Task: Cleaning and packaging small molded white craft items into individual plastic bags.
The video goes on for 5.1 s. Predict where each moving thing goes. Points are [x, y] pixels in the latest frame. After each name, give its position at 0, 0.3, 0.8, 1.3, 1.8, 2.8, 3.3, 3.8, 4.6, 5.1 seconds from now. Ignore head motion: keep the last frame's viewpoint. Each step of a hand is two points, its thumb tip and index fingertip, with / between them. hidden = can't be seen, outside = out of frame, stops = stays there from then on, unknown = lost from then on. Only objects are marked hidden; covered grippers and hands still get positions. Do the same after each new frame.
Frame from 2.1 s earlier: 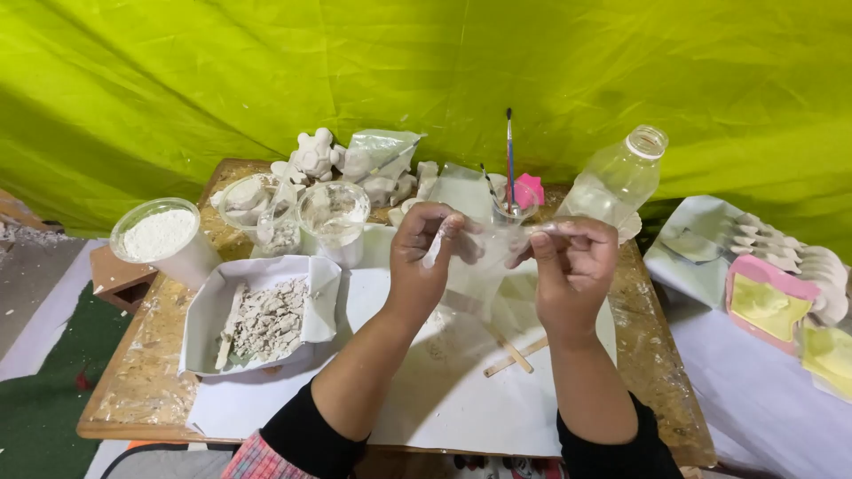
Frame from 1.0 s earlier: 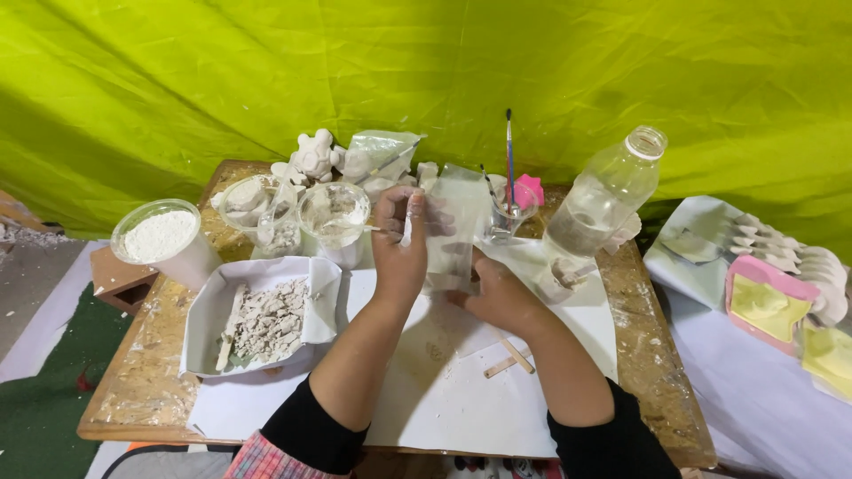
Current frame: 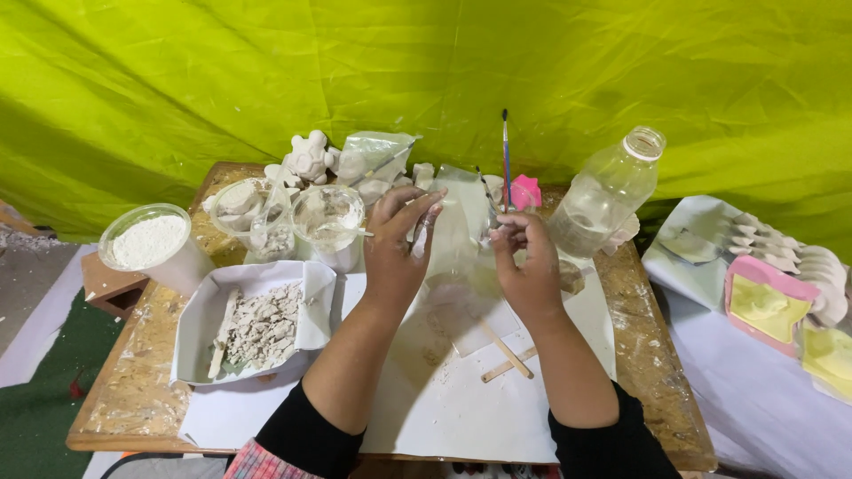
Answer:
clear plastic bag with a white molded piece: [455, 249] [455, 250] [465, 253] [469, 270] [473, 273] [472, 279] [468, 281] [465, 282] [457, 261] [458, 248]
yellow paintbrush: hidden hidden [508, 169] [591, 220] [600, 237] [502, 246] [477, 254] hidden hidden hidden
left hand: [437, 205]/[443, 194] [450, 218]/[447, 215] [470, 234]/[470, 229] [475, 249]/[485, 252] [469, 243]/[477, 247] [472, 246]/[479, 258] [467, 239]/[474, 252] [460, 232]/[468, 241] [449, 229]/[457, 233] [449, 226]/[457, 230]
right hand: [494, 233]/[499, 219] [492, 227]/[503, 205] [497, 203]/[500, 202] [630, 227]/[630, 224] [627, 243]/[640, 239] [501, 258]/[523, 229] [484, 267]/[489, 230] [475, 262]/[474, 243] [519, 202]/[513, 189] [516, 210]/[503, 209]

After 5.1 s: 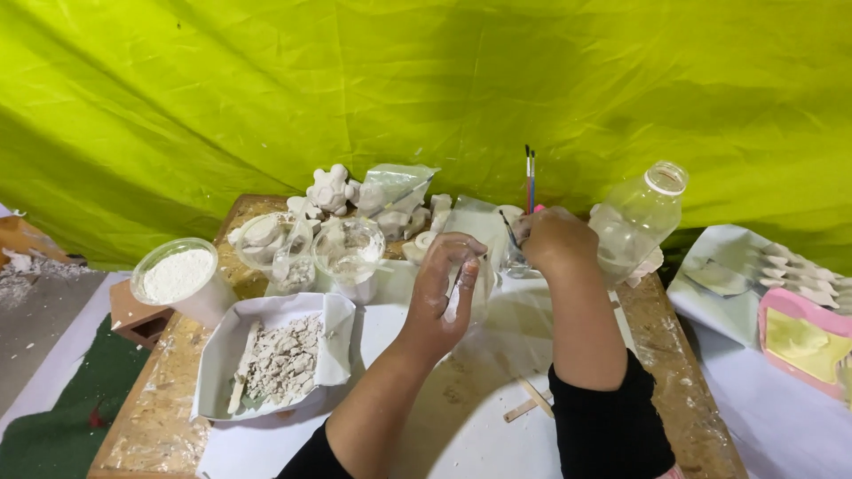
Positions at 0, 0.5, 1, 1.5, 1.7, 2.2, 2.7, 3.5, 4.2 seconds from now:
red paintbrush: [528, 186] [538, 183] [546, 174] [544, 170] [540, 172] [531, 192] stops
left hand: [470, 263]/[478, 268] [470, 261]/[479, 265] [475, 263]/[481, 266] [478, 261]/[483, 261] [483, 261]/[486, 260] [479, 261]/[483, 259] [475, 261]/[475, 250] [458, 256]/[467, 256] [460, 250]/[459, 251]
right hand: [534, 241]/[521, 241] [538, 243]/[522, 241] [534, 240]/[521, 231] [522, 226]/[519, 218] [520, 226]/[519, 217] [522, 223]/[521, 214] [498, 222]/[474, 178] [482, 241]/[466, 230] [495, 255]/[478, 259]

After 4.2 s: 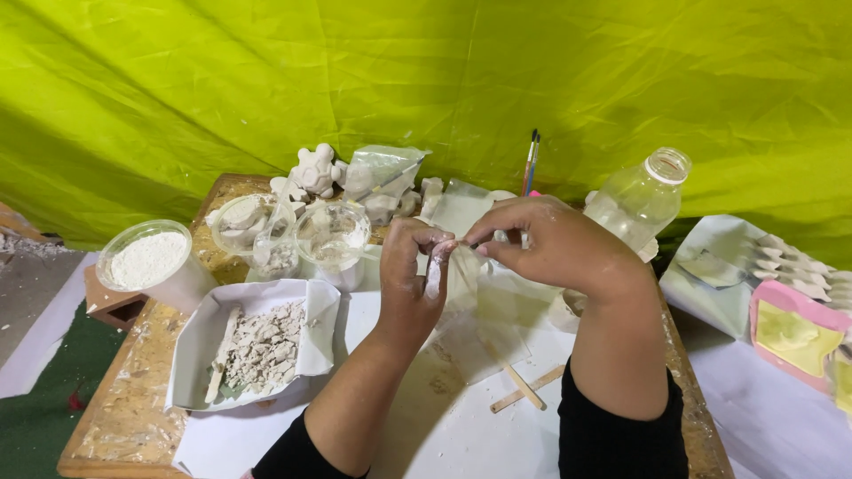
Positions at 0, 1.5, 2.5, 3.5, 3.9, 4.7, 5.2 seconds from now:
clear plastic bag with a white molded piece: [459, 282] [463, 285] [480, 284] [473, 294] [473, 293] [459, 286] [460, 279]
left hand: [448, 239]/[447, 241] [463, 246]/[469, 248] [455, 236]/[460, 241] [442, 240]/[454, 226] [458, 236]/[453, 256] [457, 247]/[443, 259] [473, 248]/[463, 249]
right hand: [485, 245]/[467, 249] [487, 262]/[493, 249] [517, 243]/[538, 221] [496, 261]/[493, 255] [499, 258]/[490, 245] [470, 272]/[472, 274] [474, 291]/[464, 286]

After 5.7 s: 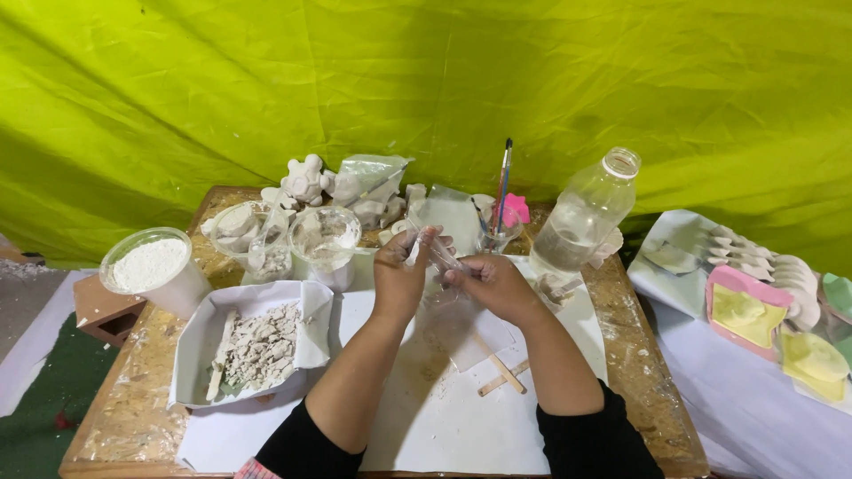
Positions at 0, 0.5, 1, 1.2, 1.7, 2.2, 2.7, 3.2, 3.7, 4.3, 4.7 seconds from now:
clear plastic bag with a white molded piece: [441, 269] [415, 227] [352, 192] stops
yellow paintbrush: [441, 253] [424, 199] [355, 174] [359, 174] [354, 179] stops
clear plastic bag: [471, 337] [471, 337] [471, 337] [471, 337] [471, 337] [473, 335] [481, 310] [484, 272] [450, 248] [417, 234] [415, 220]
left hand: [438, 231]/[445, 235] [533, 322]/[536, 296] [480, 280]/[484, 274] [480, 273]/[476, 260] [430, 237]/[428, 224] [435, 280]/[427, 252] [487, 292]/[490, 251] [472, 269]/[480, 259] [419, 236]/[416, 238] [378, 241]/[391, 243] [389, 232]/[402, 234]
right hand: [447, 271]/[443, 277] [423, 230]/[424, 236] [365, 202]/[362, 205] [362, 201]/[374, 194] [458, 270]/[448, 270] [471, 343]/[476, 296] [492, 273]/[489, 262] [511, 257]/[508, 254] [489, 263]/[481, 259] [434, 246]/[430, 242] [446, 245]/[439, 240]

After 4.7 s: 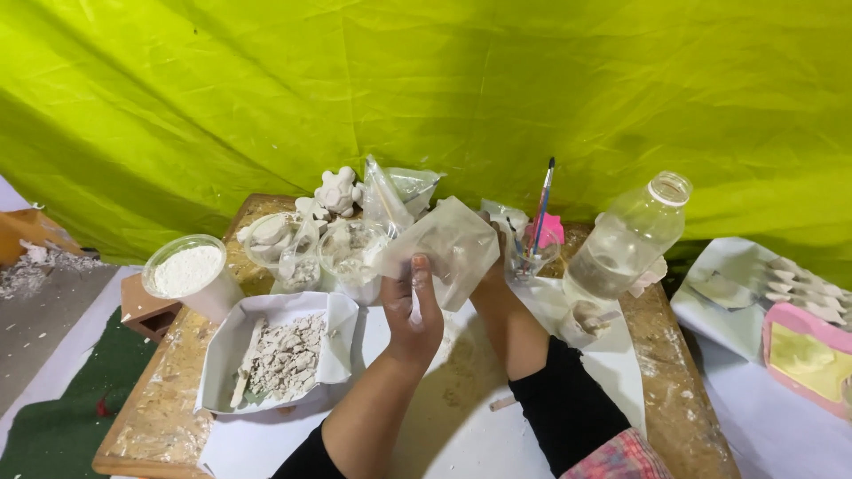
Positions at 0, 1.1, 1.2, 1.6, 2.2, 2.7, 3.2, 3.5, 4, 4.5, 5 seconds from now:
clear plastic bag: [443, 253] [481, 278] [479, 284] [479, 295] [486, 314] [487, 324] [491, 332] [489, 329] stops
white molded seahorse figure: hidden hidden hidden hidden [554, 281] [559, 300] [548, 306] [542, 300] [559, 304] [556, 311] [579, 292]
left hand: [415, 264]/[429, 266] [429, 255]/[444, 251] [442, 255]/[455, 251] [434, 258]/[450, 255] [470, 272]/[470, 268] [472, 276]/[473, 267] [467, 303]/[489, 259] [466, 290]/[475, 254] [446, 269]/[454, 245] [449, 270]/[458, 249] [484, 284]/[458, 241]
right hand: [474, 270]/[467, 264] [495, 268]/[488, 258] [507, 273]/[500, 262] [526, 298]/[524, 293] [545, 298]/[573, 271] [583, 281]/[555, 264] [581, 280]/[537, 279] [550, 295]/[533, 281] [580, 280]/[542, 287] [582, 276]/[529, 274] [598, 288]/[576, 248]

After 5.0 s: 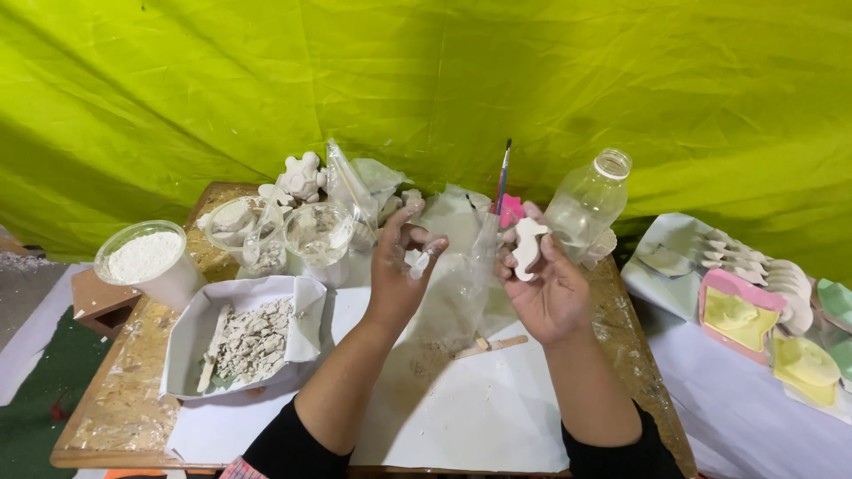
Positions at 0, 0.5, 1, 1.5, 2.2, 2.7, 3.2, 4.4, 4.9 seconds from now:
clear plastic bag: [453, 279] [460, 305] [464, 309] [468, 305] [464, 305] [460, 300] [484, 276] [446, 232] [461, 240]
white molded seahorse figure: [528, 247] [548, 242] [525, 238] [516, 255] [493, 268] [464, 290] [485, 293] [431, 263] [445, 263]
small blue paintbrush: [478, 216] [478, 216] [478, 216] [478, 216] [478, 216] [478, 216] hidden [487, 232] [559, 240]
left hand: [444, 245]/[418, 205] [473, 274]/[478, 245] [469, 277]/[479, 280] [468, 271]/[478, 273] [468, 269]/[476, 269] [453, 248]/[459, 246] [474, 269]/[480, 269] [406, 231]/[432, 238] [429, 238]/[452, 235]
right hand: [544, 242]/[525, 208] [537, 250]/[573, 224] [533, 250]/[555, 224] [519, 263]/[528, 238] [489, 281]/[496, 254] [472, 284]/[479, 276] [517, 254]/[525, 251] [486, 248]/[489, 220] [566, 236]/[576, 243]

